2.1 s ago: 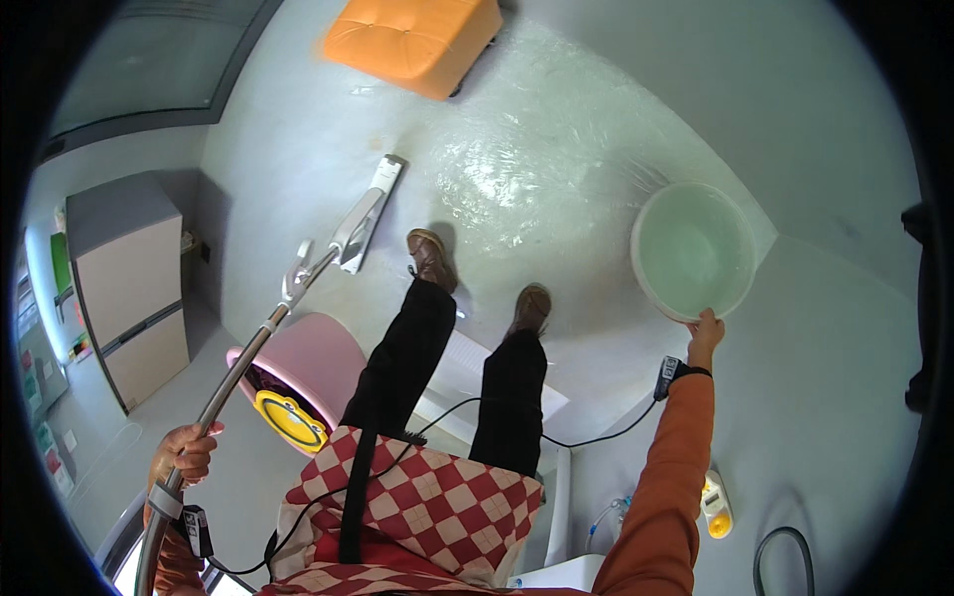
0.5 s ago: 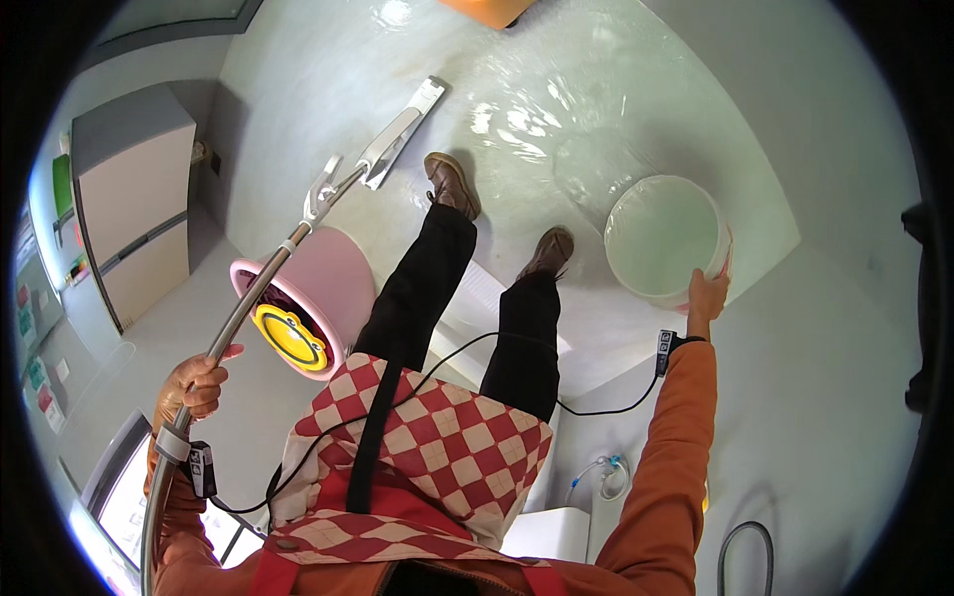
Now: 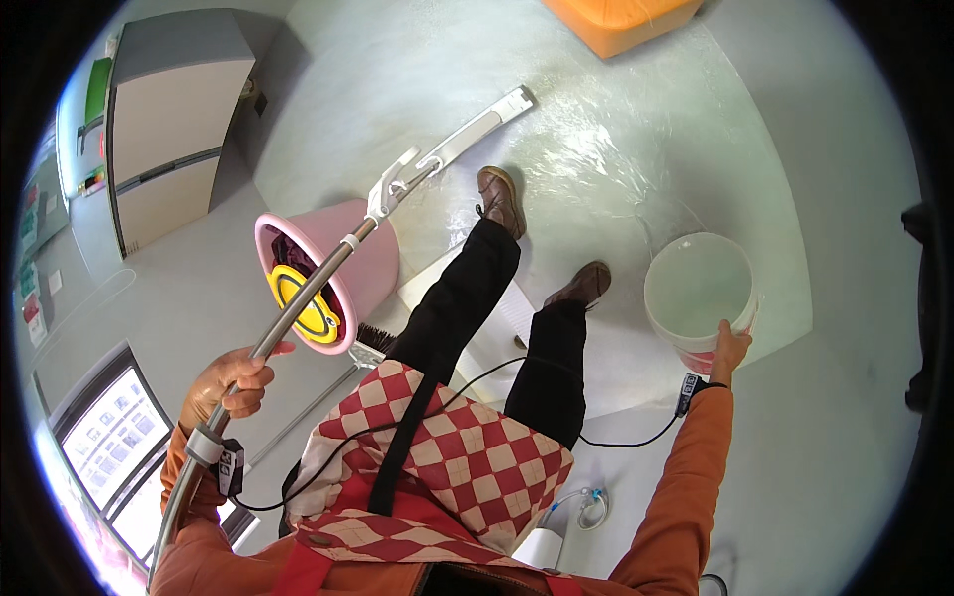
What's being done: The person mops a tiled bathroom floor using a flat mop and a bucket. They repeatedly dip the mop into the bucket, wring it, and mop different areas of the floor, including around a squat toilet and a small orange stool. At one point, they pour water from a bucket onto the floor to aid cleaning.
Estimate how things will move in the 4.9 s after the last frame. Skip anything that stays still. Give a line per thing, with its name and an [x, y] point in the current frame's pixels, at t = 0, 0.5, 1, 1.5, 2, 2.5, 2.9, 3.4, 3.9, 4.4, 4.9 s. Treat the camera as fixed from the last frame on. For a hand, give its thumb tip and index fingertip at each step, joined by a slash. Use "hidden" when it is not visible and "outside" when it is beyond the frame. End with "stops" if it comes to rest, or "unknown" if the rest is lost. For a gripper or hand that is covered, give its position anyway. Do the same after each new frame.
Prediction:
long-handled flat mop: [355, 238] [357, 260] [362, 255] [359, 253] [367, 249] [371, 245] [359, 246] [317, 269] [264, 282] [264, 288] [291, 289]
red and white plastic bucket: [701, 295] [668, 302] [656, 269] [742, 370] [693, 329] [734, 354] [711, 367] [691, 357] stops
left hand: [258, 359]/[287, 351] [263, 374]/[294, 367] [267, 379]/[298, 371] [259, 362]/[292, 351] [251, 352]/[286, 343] [238, 346]/[277, 343] [236, 330]/[270, 330] [244, 278]/[268, 298] [251, 278]/[269, 290] [241, 275]/[259, 293] [241, 301]/[266, 317]
right hand: [722, 322]/[744, 330] [678, 308]/[687, 320] [633, 260]/[661, 269] [691, 340]/[720, 344] [704, 380]/[699, 386] [701, 381]/[701, 373] [659, 384]/[666, 384] [668, 506]/[681, 496] outside outside [621, 426]/[610, 423]

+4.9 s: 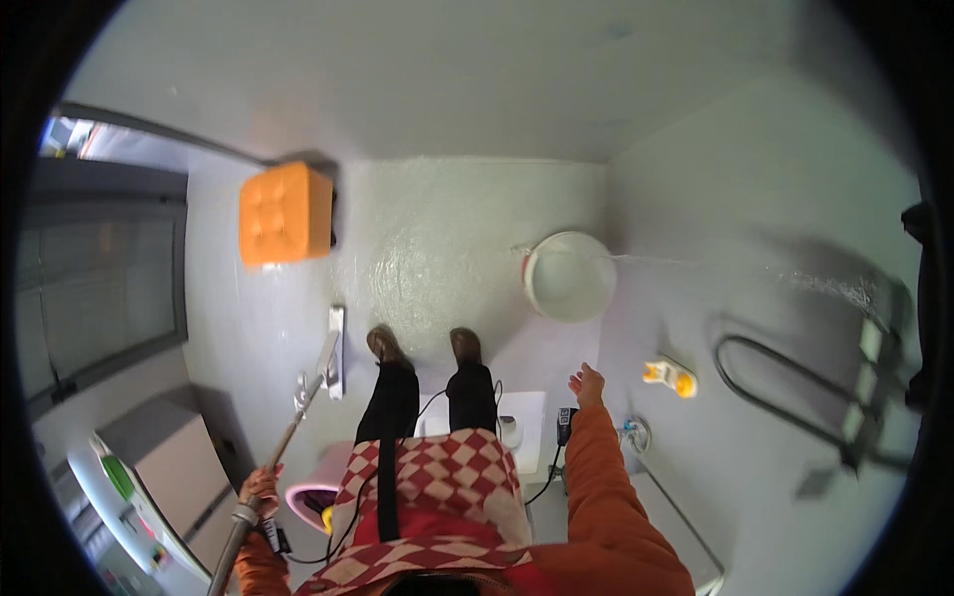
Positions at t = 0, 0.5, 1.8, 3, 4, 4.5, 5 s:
long-handled flat mop: [283, 443] [294, 415] [275, 507] [228, 449] [266, 388] [275, 384] [305, 370]
red and white plastic bucket: [568, 276] [562, 272] [502, 307] stops
left hand: [261, 466]/[279, 467] [262, 479]/[282, 471] [306, 416]/[304, 411] [247, 430]/[248, 439] [269, 416]/[267, 420] [290, 407]/[288, 405] [284, 370]/[282, 377]
right hand: [585, 357]/[581, 366] [546, 309]/[544, 308] outside [202, 444]/[189, 424] [300, 324]/[280, 321] [324, 317]/[309, 314] unknown

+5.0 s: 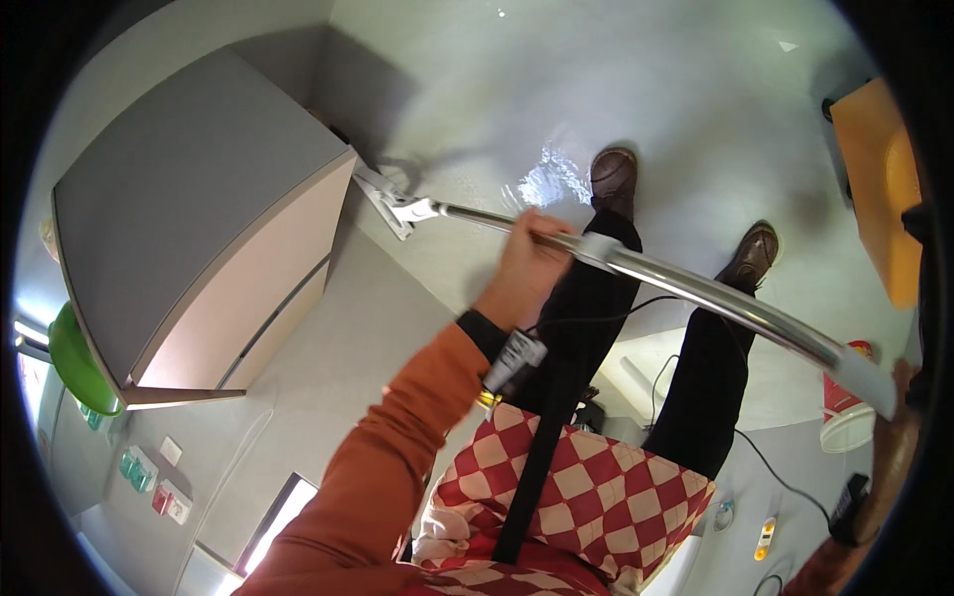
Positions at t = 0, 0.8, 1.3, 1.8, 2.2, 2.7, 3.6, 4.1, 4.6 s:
long-handled flat mop: [596, 250] [664, 337] [552, 230] [554, 191] [608, 258] [666, 356] [589, 395] [653, 459] [480, 383]
left hand: [532, 207]/[526, 227] [707, 339]/[696, 373] [513, 156]/[508, 180] [504, 120]/[499, 138] [567, 165]/[565, 177] [700, 355]/[696, 381] [591, 333]/[582, 333] [666, 403]/[662, 406] [501, 333]/[499, 329]

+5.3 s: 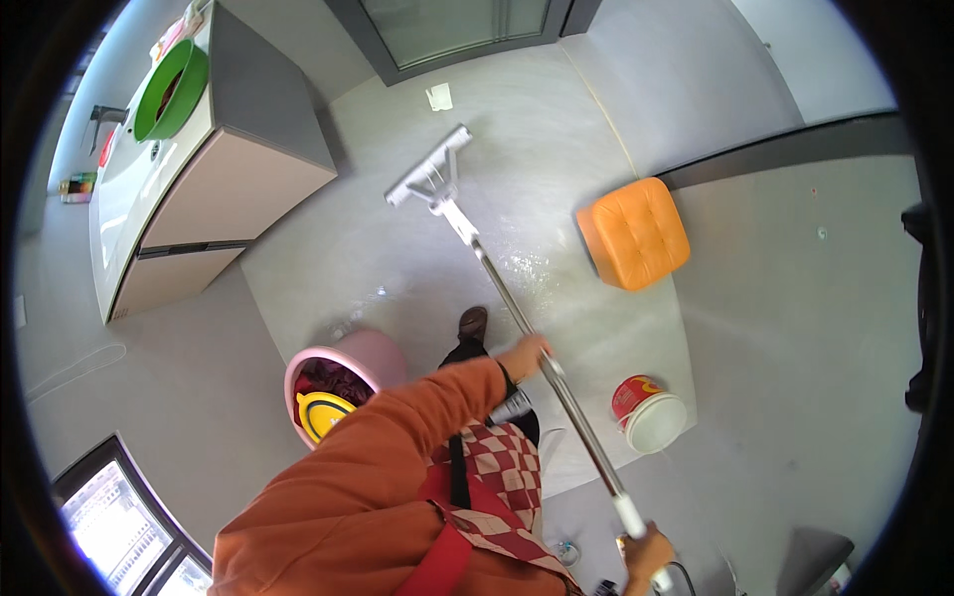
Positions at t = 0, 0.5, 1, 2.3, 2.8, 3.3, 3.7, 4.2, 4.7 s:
long-handled flat mop: [546, 361] [541, 415] [552, 366] [430, 332] [529, 217] [477, 261] [440, 347] [462, 227] [485, 352]
left hand: [542, 361]/[547, 354] [544, 426]/[544, 420] [552, 389]/[554, 385] [407, 371]/[422, 364] [533, 220]/[531, 224] [453, 287]/[472, 282] [414, 383]/[432, 378] [478, 234]/[474, 232] [493, 376]/[496, 375]
right hand: [631, 537]/[644, 534] [591, 584]/[606, 582] [574, 568]/[592, 567] [337, 532]/[355, 539] [479, 426]/[496, 432] [354, 454]/[375, 465] [332, 547]/[350, 555] [393, 422]/[415, 426] outside

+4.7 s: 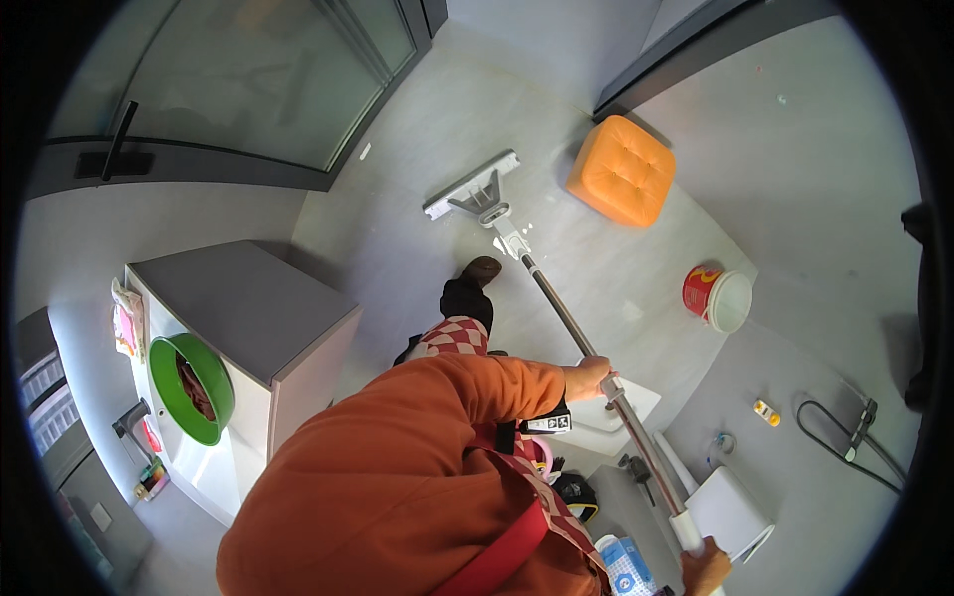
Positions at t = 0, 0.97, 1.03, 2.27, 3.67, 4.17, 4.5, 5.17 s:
long-handled flat mop: [590, 356] [575, 400] [594, 419] [645, 472] [449, 276] [550, 353] [504, 287] [555, 353]
left hand: [604, 365]/[605, 361] [561, 395]/[563, 385] [585, 420]/[585, 410] [614, 454]/[614, 456] [426, 250]/[425, 249] [547, 343]/[545, 342] [492, 284]/[488, 279] [554, 337]/[558, 340]
right hand: [687, 552]/[701, 543] [665, 528]/[672, 517] [673, 551]/[681, 538] outside [258, 177]/[243, 201] [499, 261]/[491, 278] [384, 161]/[367, 183] [495, 271]/[494, 280]

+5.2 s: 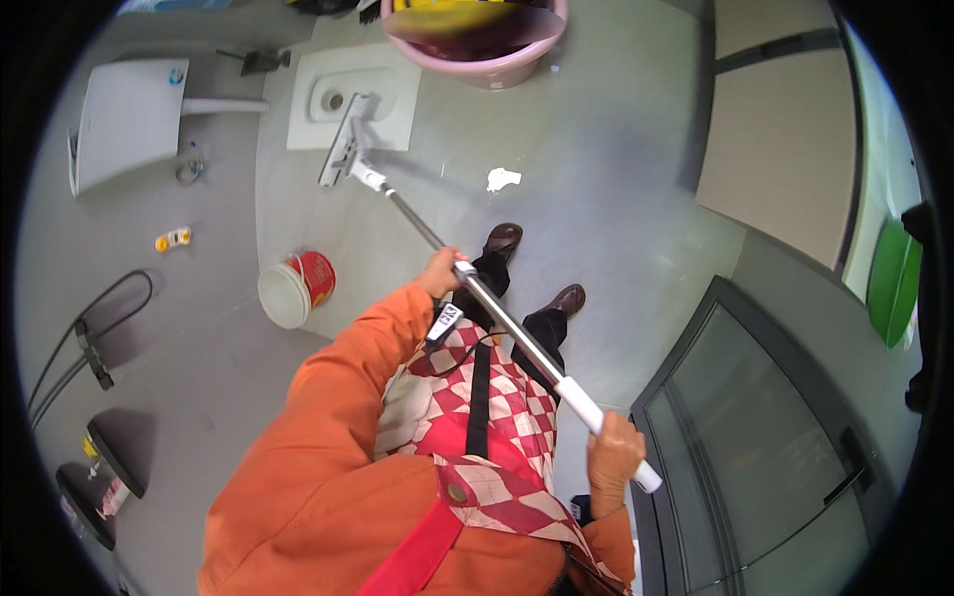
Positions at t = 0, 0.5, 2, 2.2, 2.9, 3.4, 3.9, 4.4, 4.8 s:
long-handled flat mop: [467, 274] [592, 394] [589, 402] [616, 427] [506, 239] [628, 350] [648, 293] [609, 339] [598, 394]
left hand: [460, 250]/[455, 253] [594, 379]/[595, 376] [594, 405]/[596, 406] [625, 427]/[626, 428] [487, 203]/[487, 212] [638, 341]/[638, 348] [655, 265]/[650, 277] [612, 313]/[609, 321] [598, 370]/[599, 375]
right hand: [604, 430]/[606, 431] [651, 558]/[658, 563] [611, 561]/[622, 557] [644, 583]/[655, 580] [665, 395]/[668, 395] [714, 556]/[731, 541] [617, 511]/[630, 507] [625, 537]/[641, 530] [656, 551]/[664, 550]

